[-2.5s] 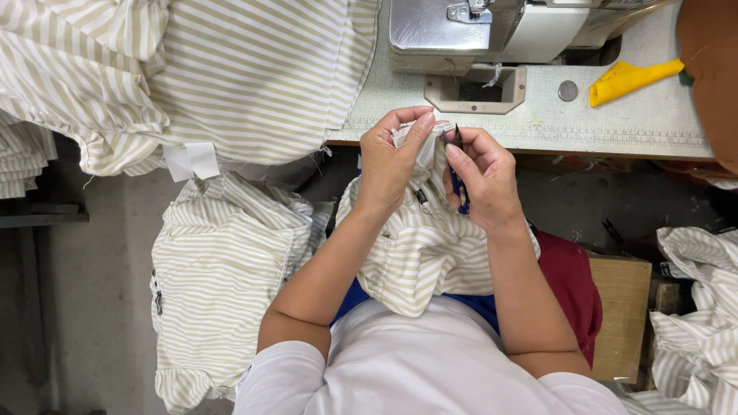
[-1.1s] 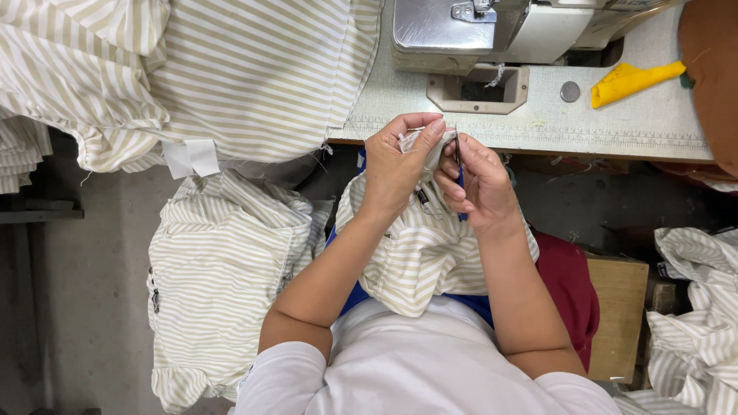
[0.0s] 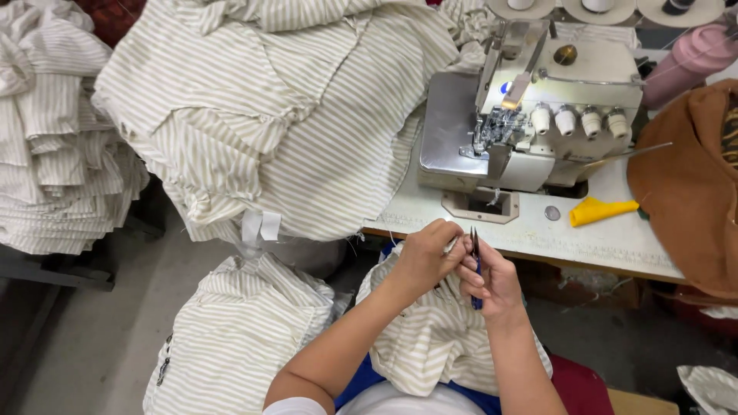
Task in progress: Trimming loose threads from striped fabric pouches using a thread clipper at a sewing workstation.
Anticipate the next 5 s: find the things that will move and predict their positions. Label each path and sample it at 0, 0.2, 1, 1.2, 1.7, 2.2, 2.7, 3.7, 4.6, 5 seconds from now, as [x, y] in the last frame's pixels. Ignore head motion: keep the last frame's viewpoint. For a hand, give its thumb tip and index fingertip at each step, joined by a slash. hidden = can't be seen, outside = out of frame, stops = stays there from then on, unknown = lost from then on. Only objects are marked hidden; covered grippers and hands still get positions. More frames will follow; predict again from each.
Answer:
blue thread clipper: [475, 265] [474, 268] [477, 257] [477, 259] [488, 264] [480, 271] [492, 268] [490, 275] [503, 278] [526, 271]
left hand: [463, 240]/[462, 237] [462, 238]/[467, 234] [454, 243]/[456, 243] [454, 244]/[454, 242] [448, 247]/[452, 243] [450, 263]/[459, 246] [450, 251]/[456, 244] [457, 251]/[460, 251] [451, 241]/[449, 242] [472, 261]/[467, 258]
right hand: [478, 239]/[467, 248] [477, 238]/[466, 248] [451, 246]/[453, 243] [453, 246]/[453, 246] [465, 246]/[462, 250] [465, 250]/[460, 264] [466, 253]/[466, 264] [489, 260]/[478, 270] [507, 264]/[494, 270] [512, 247]/[504, 263]

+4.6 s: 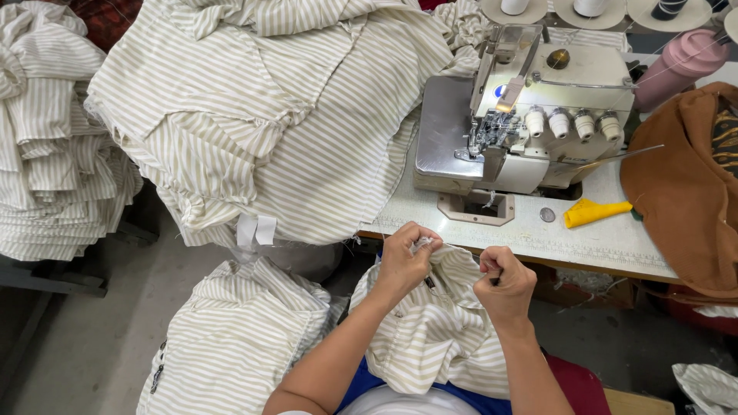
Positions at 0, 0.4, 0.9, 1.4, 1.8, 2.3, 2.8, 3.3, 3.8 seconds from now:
blue thread clipper: [495, 278] [517, 271] [502, 269] [511, 266] [506, 275] [492, 268] [492, 275] [486, 271] [487, 269]
left hand: [442, 242]/[440, 242] [463, 261]/[459, 258] [455, 255]/[451, 258] [447, 246]/[447, 247] [445, 245]/[444, 250] [443, 240]/[441, 242] [439, 243]/[438, 241] [443, 245]/[441, 251] [442, 241]/[442, 244]
right hand: [499, 263]/[485, 269] [502, 247]/[494, 262] [482, 248]/[480, 265] [488, 245]/[487, 259] [496, 251]/[486, 270] [476, 259]/[473, 250] [473, 253]/[463, 270] stops

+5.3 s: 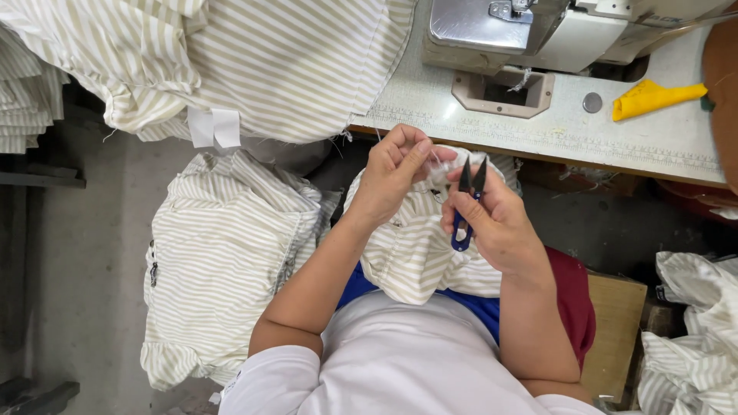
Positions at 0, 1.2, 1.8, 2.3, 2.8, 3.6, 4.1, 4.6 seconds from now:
beige and white striped fabric piece: [422, 236] [438, 237] [437, 236] [436, 237] [436, 233] [435, 237] [438, 235] [438, 228]
blue thread clipper: [467, 204] [487, 173] [482, 177] [492, 166] [498, 167] [482, 174] [495, 179] [552, 164]
left hand: [430, 140]/[434, 144] [453, 166]/[456, 159] [451, 168]/[451, 164] [457, 166]/[461, 161] [454, 161]/[458, 159] [458, 166]/[459, 162] [462, 165]/[461, 161] [446, 148]/[446, 142]
right hand: [456, 195]/[450, 178] [463, 162]/[463, 166] [461, 161]/[461, 169] [473, 154]/[473, 161] [509, 158]/[478, 155] [463, 170]/[470, 152] [474, 163]/[473, 161] [519, 149]/[517, 150]

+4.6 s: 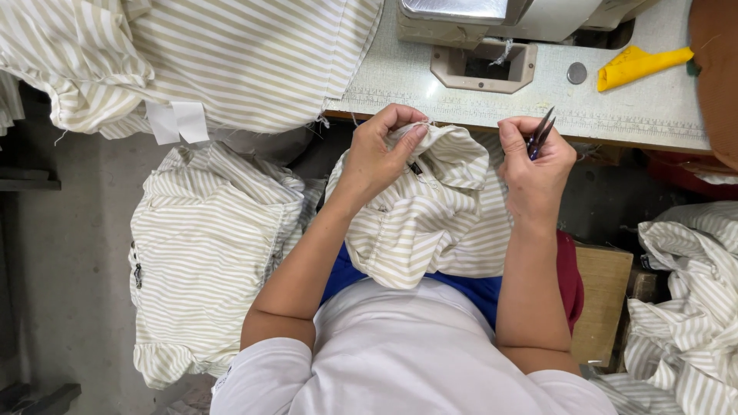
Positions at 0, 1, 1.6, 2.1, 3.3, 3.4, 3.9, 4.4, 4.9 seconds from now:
blue thread clipper: [537, 138] [502, 137] [490, 140] [487, 164] [659, 184] [653, 177] [538, 173] [445, 169] [446, 170]
left hand: [426, 128]/[426, 121] [415, 124]/[417, 119] [410, 123]/[412, 121] [396, 111]/[404, 114] [375, 118]/[374, 117] [372, 121]/[375, 115] [366, 131]/[371, 130] [375, 139]/[378, 137] [380, 145]/[383, 143]
right hand: [502, 123]/[500, 125] [462, 132]/[464, 129] [458, 140]/[462, 149] [459, 148]/[456, 161] [696, 141]/[681, 155] [693, 137]/[667, 145] [455, 177]/[447, 156] [436, 165]/[444, 154] [440, 167]/[446, 158]

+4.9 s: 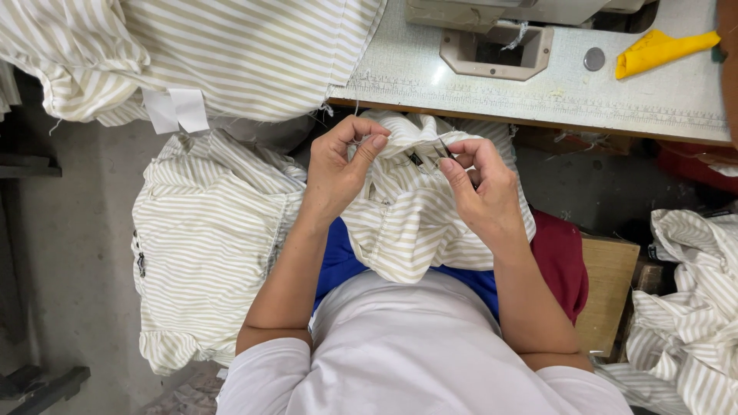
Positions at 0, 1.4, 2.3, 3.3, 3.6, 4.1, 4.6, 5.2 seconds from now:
beige and white striped fabric piece: [421, 202] [417, 205] [430, 199] [454, 191] [454, 191] [430, 199] [419, 189] [398, 185]
blue thread clipper: [454, 161] [471, 245] [532, 152] [585, 89] [585, 72] [625, 62] stops
left hand: [386, 135]/[389, 133] [432, 200]/[437, 192] [436, 118]/[443, 117] [529, 27]/[548, 30] [476, 78]/[506, 30] [385, 138]/[380, 136] [383, 92]/[380, 99] [371, 40]/[326, 108]
right hand: [449, 158]/[454, 149] [478, 222]/[461, 210] [505, 146]/[510, 135] [567, 83]/[596, 69] [573, 78]/[590, 55] [418, 131]/[415, 119] [452, 114]/[462, 115] [455, 134]/[457, 130]

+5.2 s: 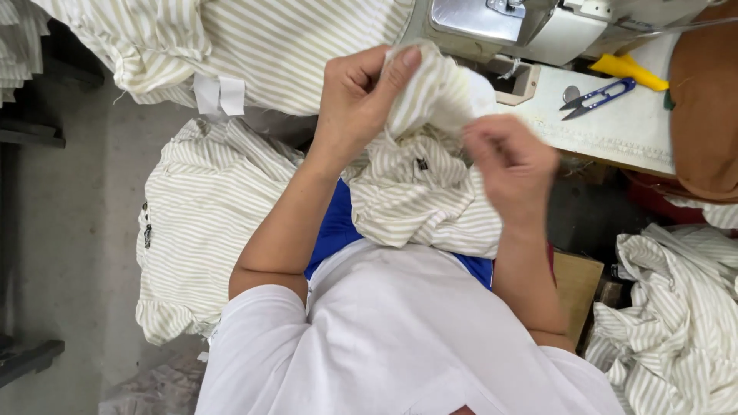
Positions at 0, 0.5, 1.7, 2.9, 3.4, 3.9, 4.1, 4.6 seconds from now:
beige and white striped fabric piece: [421, 161] [403, 146] [430, 154] [427, 158] [441, 146] [439, 156] stops
left hand: [415, 55]/[372, 101] [330, 10]/[328, 55] [402, 53]/[391, 68] [419, 1]/[410, 2] [397, 16]/outside [422, 131]/[419, 146] [419, 145]/[406, 158] [421, 154]/[413, 139]
right hand: [461, 134]/[463, 132] [422, 150]/[437, 158] [507, 121]/[518, 124] [476, 101]/[475, 115] [414, 185]/[418, 175] [410, 175]/[404, 170] [428, 158]/[421, 152] [446, 144]/[446, 135]

